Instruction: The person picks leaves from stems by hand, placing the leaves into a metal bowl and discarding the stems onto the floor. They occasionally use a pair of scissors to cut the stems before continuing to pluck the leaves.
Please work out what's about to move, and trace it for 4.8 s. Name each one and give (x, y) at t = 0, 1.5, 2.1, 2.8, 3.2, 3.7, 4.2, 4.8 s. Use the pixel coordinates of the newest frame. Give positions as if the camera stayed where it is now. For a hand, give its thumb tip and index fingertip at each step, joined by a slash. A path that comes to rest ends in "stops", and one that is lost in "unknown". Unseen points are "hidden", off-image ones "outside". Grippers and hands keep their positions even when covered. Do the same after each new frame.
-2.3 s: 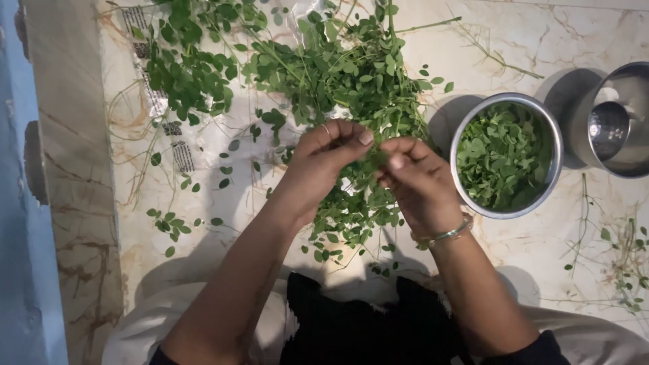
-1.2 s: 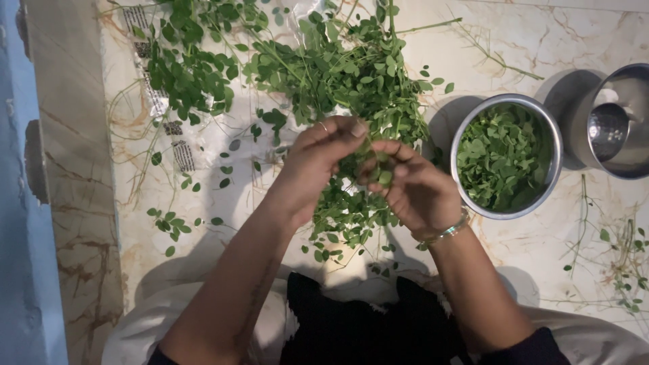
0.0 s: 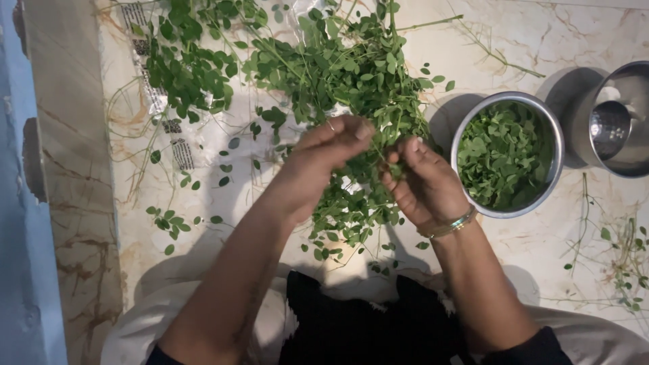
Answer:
large leafy branch with thick green stem: (394, 84) (394, 84) (394, 84) (394, 84) (374, 82) (382, 81) (374, 98) (374, 104)
small leafy sprig: (379, 150) (371, 154) (296, 113) hidden hidden hidden hidden hidden
left hand: (361, 138)/(367, 137) (366, 132)/(369, 135) (291, 114)/(289, 104) (344, 125)/(346, 120) (360, 137)/(349, 109) (376, 135)/(366, 113) (358, 130)/(358, 128) (356, 129)/(355, 130)
right hand: (414, 141)/(403, 152) (395, 156)/(369, 148) (480, 141)/(465, 152) (408, 153)/(406, 136) (389, 161)/(387, 148) (411, 157)/(403, 143) (402, 152)/(400, 139) (377, 170)/(382, 166)

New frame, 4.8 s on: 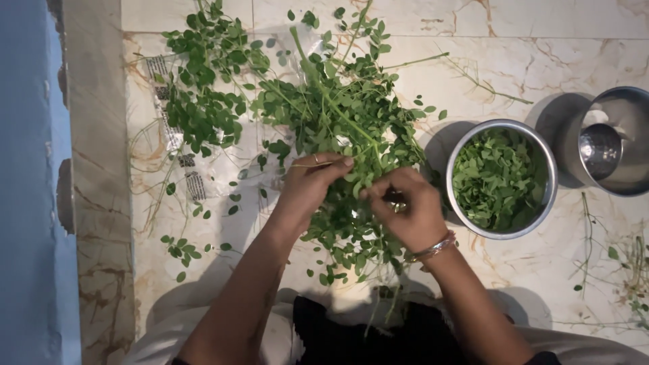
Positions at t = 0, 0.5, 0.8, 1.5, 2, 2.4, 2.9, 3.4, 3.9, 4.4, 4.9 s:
large leafy branch with thick green stem: (367, 138) (365, 139) (371, 142) (369, 147) (341, 111) stops
small leafy sprig: hidden hidden hidden hidden (408, 169) (389, 164) (386, 183) (383, 175) (378, 179) (381, 186) (383, 187)
left hand: (350, 161)/(350, 162) (349, 161)/(356, 151) (357, 166)/(364, 156) (360, 177)/(366, 167) (309, 131)/(265, 90) (384, 174)/(375, 151) (371, 173)/(363, 171) (369, 173)/(360, 172) (368, 173)/(359, 175) (369, 175)/(359, 176) (373, 179)/(363, 177)
right hand: (369, 197)/(374, 193) (396, 175)/(394, 174) (420, 163)/(424, 150) (389, 186)/(391, 173) (425, 171)/(429, 153) (397, 181)/(406, 159) (391, 191)/(393, 160) (393, 190)/(391, 162) (449, 164)/(440, 160) (379, 191)/(388, 178) (406, 185)/(407, 179)

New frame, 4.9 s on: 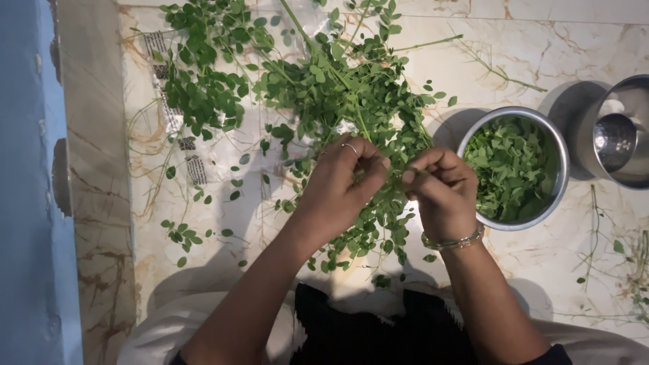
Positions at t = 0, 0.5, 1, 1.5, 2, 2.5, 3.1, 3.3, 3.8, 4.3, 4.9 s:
small leafy sprig: (394, 176) (382, 169) (387, 178) (386, 175) (377, 158) (378, 165) (362, 157) (374, 167) (383, 165) stops
left hand: (385, 168)/(374, 165) (371, 152)/(372, 160) (385, 166)/(384, 160) (378, 152)/(377, 160) (352, 137)/(348, 146) (364, 139)/(368, 147) (339, 125)/(342, 136) (353, 134)/(356, 147) (378, 152)/(376, 151) (370, 148)/(372, 151) (377, 154)/(379, 155)
right hand: (418, 175)/(419, 168) (409, 173)/(407, 156) (397, 179)/(398, 168) (421, 164)/(394, 158) (386, 182)/(381, 186) (415, 152)/(378, 158) (376, 198)/(371, 194) (385, 186)/(368, 162) (394, 171)/(392, 163) (401, 167)/(389, 159) (428, 153)/(389, 141)

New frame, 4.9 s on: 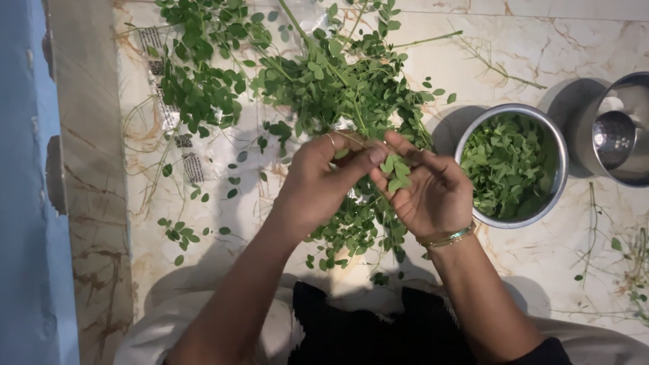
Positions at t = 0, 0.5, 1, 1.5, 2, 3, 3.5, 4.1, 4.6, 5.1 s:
large leafy branch with thick green stem: (351, 91) (351, 91) (351, 91) (357, 113) (332, 113) (340, 116) (392, 171) (390, 155) (303, 108) (284, 95)
small leafy sprig: (385, 160) (297, 125) hidden hidden hidden hidden hidden hidden hidden hidden
small leafy sprig: hidden hidden hidden hidden hidden hidden hidden hidden (564, 144) (449, 112)
left hand: (377, 153)/(379, 153) (294, 128)/(288, 141) (312, 139)/(305, 139) (333, 141)/(330, 144) (327, 122)/(332, 120) (329, 126)/(339, 142) (359, 183)/(372, 204) (364, 161)/(370, 184) (288, 112)/(307, 125) (258, 104)/(252, 88)
right hand: (429, 151)/(389, 139) (543, 123)/(522, 134) (432, 158)/(431, 150) (380, 174)/(382, 164) (357, 213)/(353, 205) (453, 145)/(447, 145) (380, 207)/(390, 149) (478, 135)/(476, 124) (621, 122)/(611, 120) (485, 141)/(486, 134)

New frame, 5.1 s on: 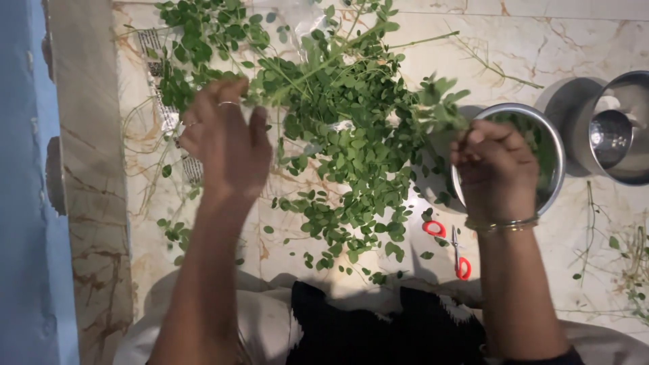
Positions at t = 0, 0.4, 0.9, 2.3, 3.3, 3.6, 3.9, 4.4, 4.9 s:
small leafy sprig: (442, 109) (393, 116) (389, 130) (386, 138) (393, 133) (395, 138) (397, 138) (390, 141) (390, 140)
left hand: (252, 102)/(246, 87) (380, 158)/(382, 146) (368, 153)/(376, 147) (369, 159)/(374, 145) (377, 158)/(377, 146) (376, 155)/(376, 149) (377, 156)/(380, 152) (371, 152)/(374, 146) (372, 154)/(377, 151)
right hand: (477, 137)/(479, 130) (401, 163)/(408, 156) (394, 165)/(409, 157) (428, 159)/(408, 146) (391, 169)/(398, 153) (394, 175)/(398, 159) (407, 157)/(416, 145) (462, 146)/(463, 132) (401, 156)/(406, 151)

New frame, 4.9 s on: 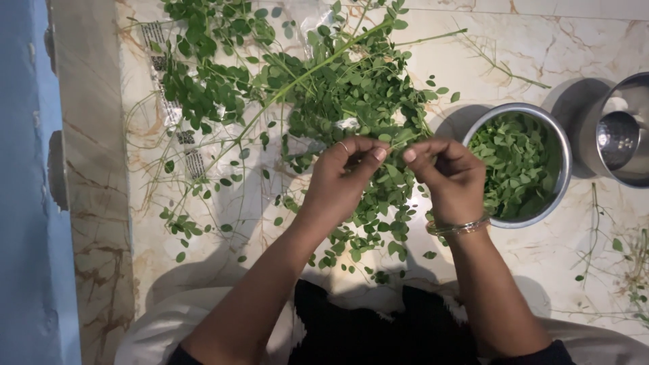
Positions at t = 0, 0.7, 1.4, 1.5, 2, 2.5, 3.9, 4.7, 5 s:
small leafy sprig: (400, 139) (402, 144) (397, 150) (397, 154) (407, 158) (404, 145) (395, 147) (405, 156) (404, 178)
left hand: (381, 153)/(386, 150) (380, 158)/(386, 154) (377, 167)/(387, 159) (379, 168)/(387, 160) (379, 164)/(392, 157) (392, 168)/(391, 155) (392, 169)/(387, 165) (401, 174)/(387, 177) (401, 170)/(394, 171)
right hand: (410, 155)/(415, 150) (424, 154)/(416, 151) (412, 168)/(413, 152) (403, 171)/(406, 159) (440, 146)/(436, 158) (417, 160)/(416, 154) (409, 161)/(404, 152) (409, 163)/(407, 159) (456, 150)/(451, 139)

